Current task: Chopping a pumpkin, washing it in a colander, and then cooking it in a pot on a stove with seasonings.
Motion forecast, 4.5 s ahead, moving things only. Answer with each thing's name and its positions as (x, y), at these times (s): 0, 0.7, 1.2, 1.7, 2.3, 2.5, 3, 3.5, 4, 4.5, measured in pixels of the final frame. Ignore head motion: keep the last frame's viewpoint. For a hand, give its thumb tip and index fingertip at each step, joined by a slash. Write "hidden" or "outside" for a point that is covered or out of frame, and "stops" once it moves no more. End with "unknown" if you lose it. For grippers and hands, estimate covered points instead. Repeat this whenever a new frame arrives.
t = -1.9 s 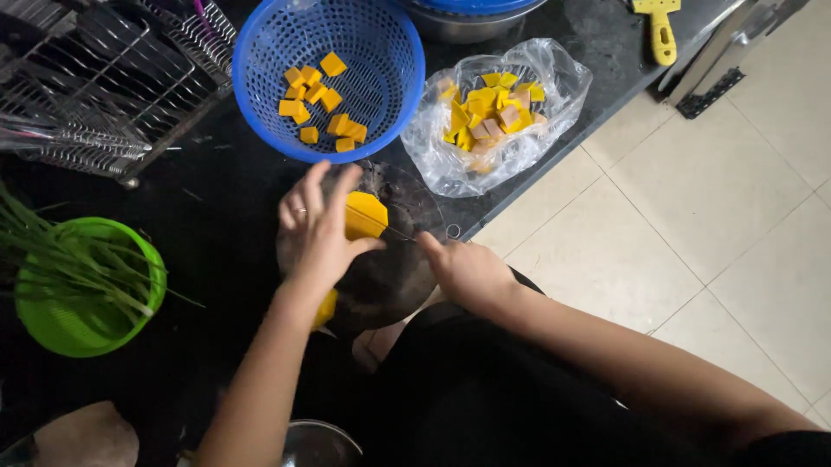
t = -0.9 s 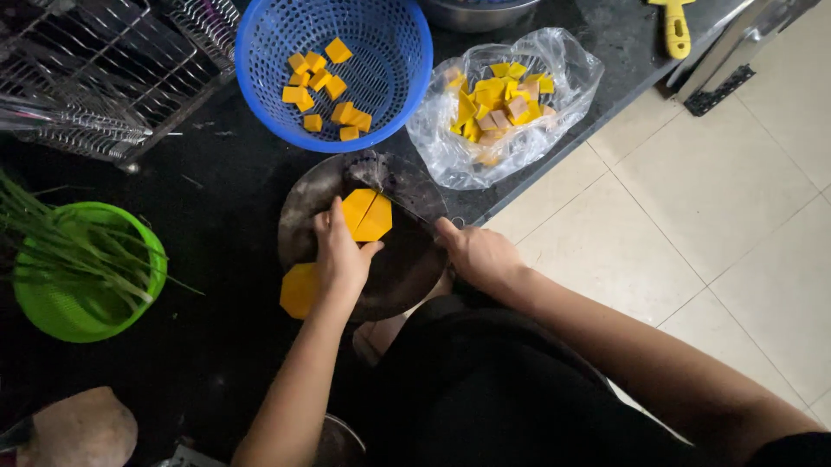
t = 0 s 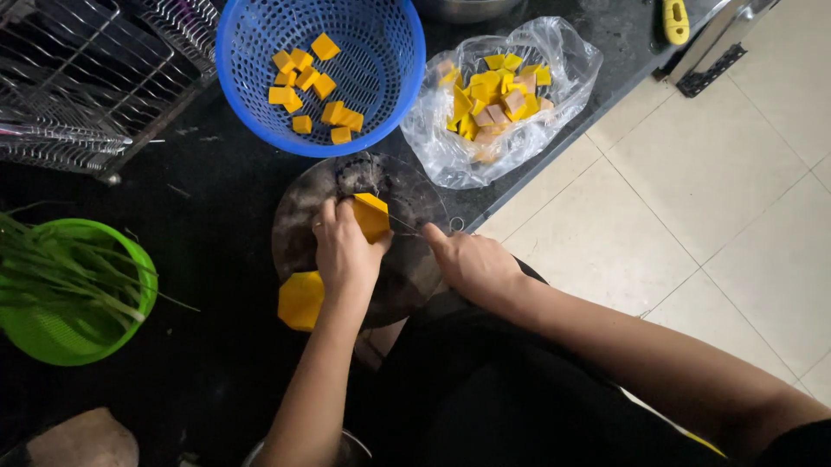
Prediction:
large kitchen knife: (392, 219) (387, 213) (387, 220) (370, 210) (371, 218) (374, 218) (368, 220) (374, 214) (376, 218) (366, 210)
right hand: (445, 253)/(436, 239) (437, 246)/(427, 235) (443, 254)/(435, 243) (420, 244)/(414, 230) (431, 256)/(427, 248) (430, 257)/(430, 250) (425, 257)/(422, 248) (432, 256)/(430, 246) (435, 258)/(431, 244) (420, 248)/(414, 228)

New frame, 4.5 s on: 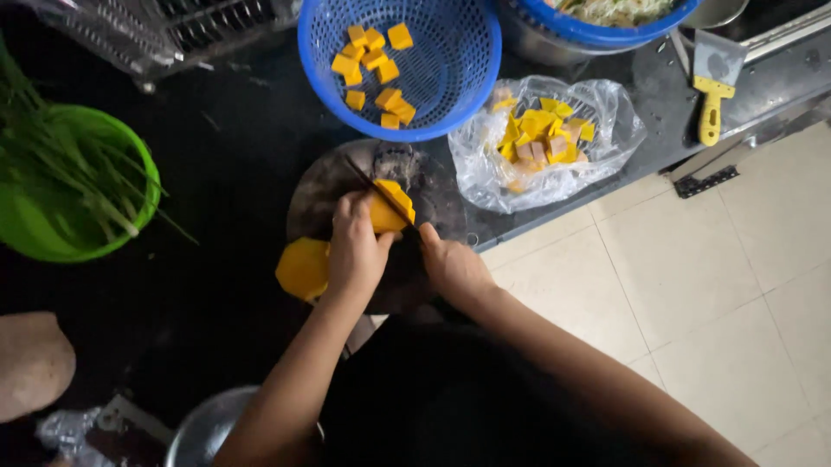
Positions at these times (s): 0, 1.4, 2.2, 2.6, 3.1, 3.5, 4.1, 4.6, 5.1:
large kitchen knife: (388, 198) (436, 119) (456, 127) (425, 189) (391, 210) (391, 209) (383, 209) stops
left hand: (398, 240)/(373, 200) (427, 97)/(424, 84) (385, 53)/(382, 40) (373, 201)/(357, 175) (392, 237)/(365, 203) (393, 236)/(371, 205) (388, 230)/(369, 202) (385, 229)/(364, 208) (385, 226)/(367, 209)
right hand: (428, 251)/(427, 230) (437, 155)/(453, 130) (483, 193)/(496, 160) (456, 253)/(460, 240) (432, 261)/(435, 249) (438, 258)/(438, 246) (423, 258)/(423, 248) (433, 254)/(433, 245) (431, 260)/(431, 246)

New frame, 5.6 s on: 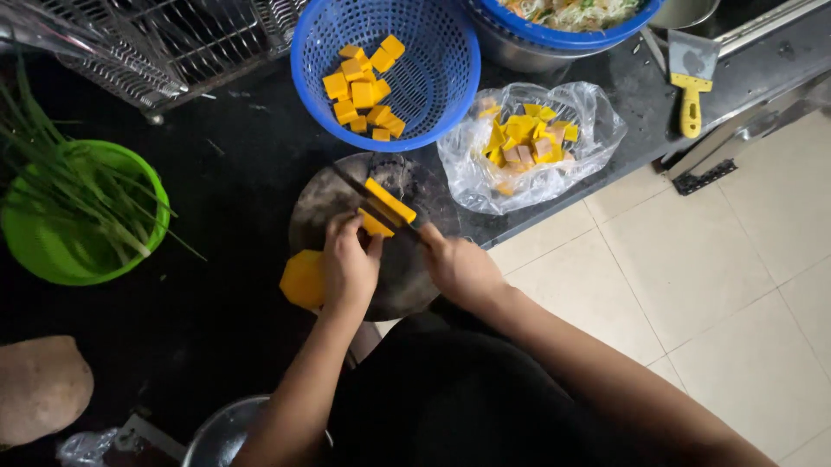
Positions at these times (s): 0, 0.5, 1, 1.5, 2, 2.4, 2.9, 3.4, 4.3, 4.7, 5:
large kitchen knife: (383, 208) (440, 102) (443, 124) (473, 137) (448, 128) (468, 123) (422, 175) (396, 205) (390, 206) (389, 201) (410, 185)
peeled pumpkin slab: (375, 223) (381, 196) hidden hidden hidden hidden hidden hidden hidden hidden hidden
peeled pumpkin slab: (303, 279) (303, 279) (303, 279) (303, 279) (303, 279) (303, 279) (330, 264) (375, 204) (378, 181) (383, 192) (394, 199)
left hand: (381, 236)/(360, 217) (388, 205)/(382, 191) (452, 101)/(435, 57) (385, 57)/(340, 15) (394, 65)/(335, 20) (373, 124)/(356, 118) (347, 287)/(313, 239) (390, 231)/(357, 192) (387, 220)/(356, 188) (386, 227)/(349, 188) (363, 239)/(387, 173)
right hand: (429, 254)/(427, 241) (460, 143)/(473, 127) (443, 156)/(457, 135) (479, 181)/(495, 167) (468, 185)/(485, 173) (483, 198)/(509, 170) (444, 238)/(452, 217) (436, 250)/(437, 236) (431, 243)/(424, 233) (433, 247)/(428, 229) (445, 241)/(449, 229)

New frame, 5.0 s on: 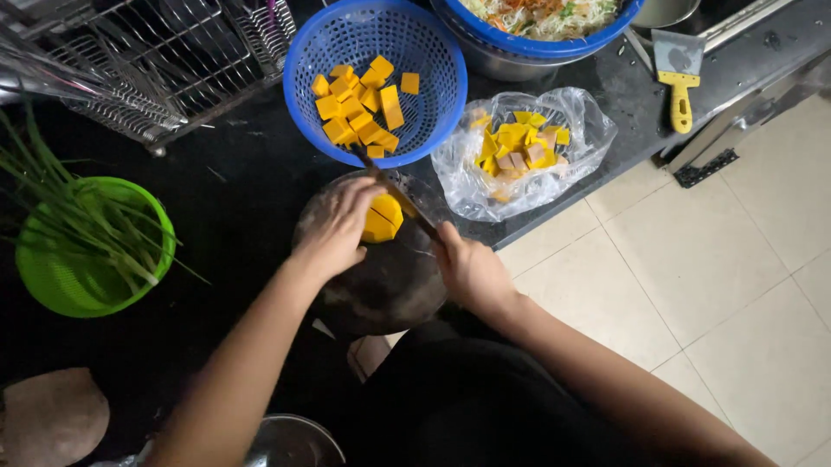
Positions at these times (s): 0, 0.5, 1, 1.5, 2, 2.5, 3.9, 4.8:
large kitchen knife: (403, 200) (402, 224) (384, 228) (377, 227) (379, 222) (376, 225) stops
peeled pumpkin slab: (380, 218) (382, 239) (376, 231) (376, 235) (375, 245) (370, 245) (352, 239) (347, 249)
left hand: (361, 255)/(379, 190) (399, 267)/(354, 211) (385, 261)/(349, 232) (377, 264)/(349, 234) (383, 268)/(349, 236) (382, 263)/(349, 239) (376, 259)/(348, 237) (375, 262)/(349, 239)
right hand: (440, 252)/(443, 240) (443, 273)/(446, 265) (436, 268)/(433, 257) (425, 265)/(417, 248) (428, 258)/(422, 244) (428, 261)/(421, 248) (420, 263)/(415, 246) (419, 265)/(411, 239)

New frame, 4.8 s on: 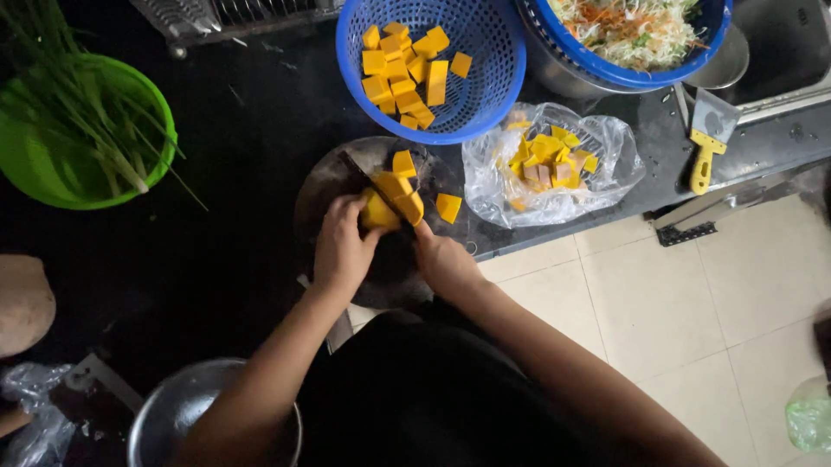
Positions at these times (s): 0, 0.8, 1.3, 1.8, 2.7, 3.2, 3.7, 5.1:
large kitchen knife: (383, 195) (383, 197) (379, 197) (377, 198) (384, 198) (441, 179) (468, 147) (443, 265)
left hand: (383, 232)/(362, 202) (381, 228)/(355, 205) (376, 232)/(358, 202) (376, 228)/(354, 205) (377, 229)/(361, 205) (446, 198)/(409, 140) (458, 85)/(424, 23) (452, 227)/(434, 188)
right hand: (419, 247)/(418, 220) (427, 252)/(428, 234) (414, 254)/(416, 227) (420, 253)/(421, 234) (418, 251)/(423, 237) (450, 216)/(472, 200) (476, 194)/(496, 168) (452, 278)/(455, 279)

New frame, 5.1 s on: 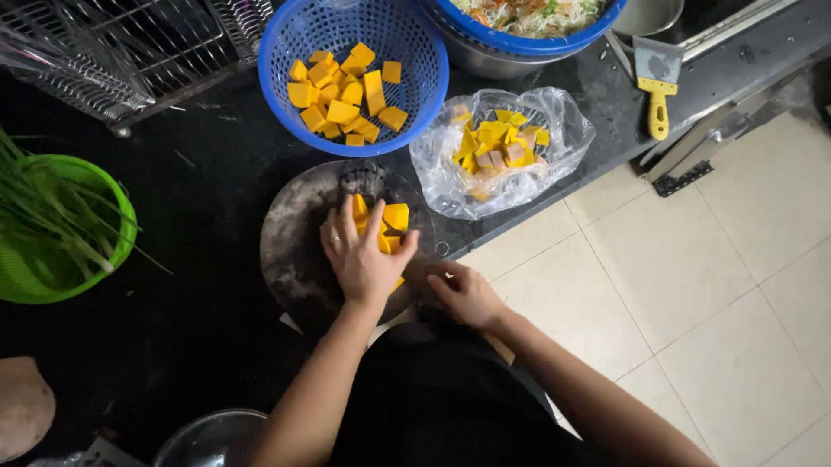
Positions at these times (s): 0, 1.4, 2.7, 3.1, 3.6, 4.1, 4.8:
large kitchen knife: (418, 272) (449, 208) (418, 232) (407, 227) (414, 216) (365, 202) hidden
small blue colander: (353, 71) (353, 71) (353, 71) (353, 71) (353, 71) (359, 76) (354, 114)
small pumpkin wedge: hidden (313, 215) (313, 215) (313, 215) (346, 216) hidden hidden
left hand: (414, 234)/(384, 201) (375, 276)/(369, 249) (337, 229)/(334, 214) (341, 120)/(319, 89) (355, 235)/(357, 206) (317, 99)/(253, 80) (323, 150)/(322, 144)
right hand: (428, 284)/(434, 283) (486, 243)/(484, 236) (446, 269)/(456, 258) (437, 266)/(447, 257) (441, 250)/(454, 240) (406, 248)/(392, 214) (608, 278)/(599, 263)

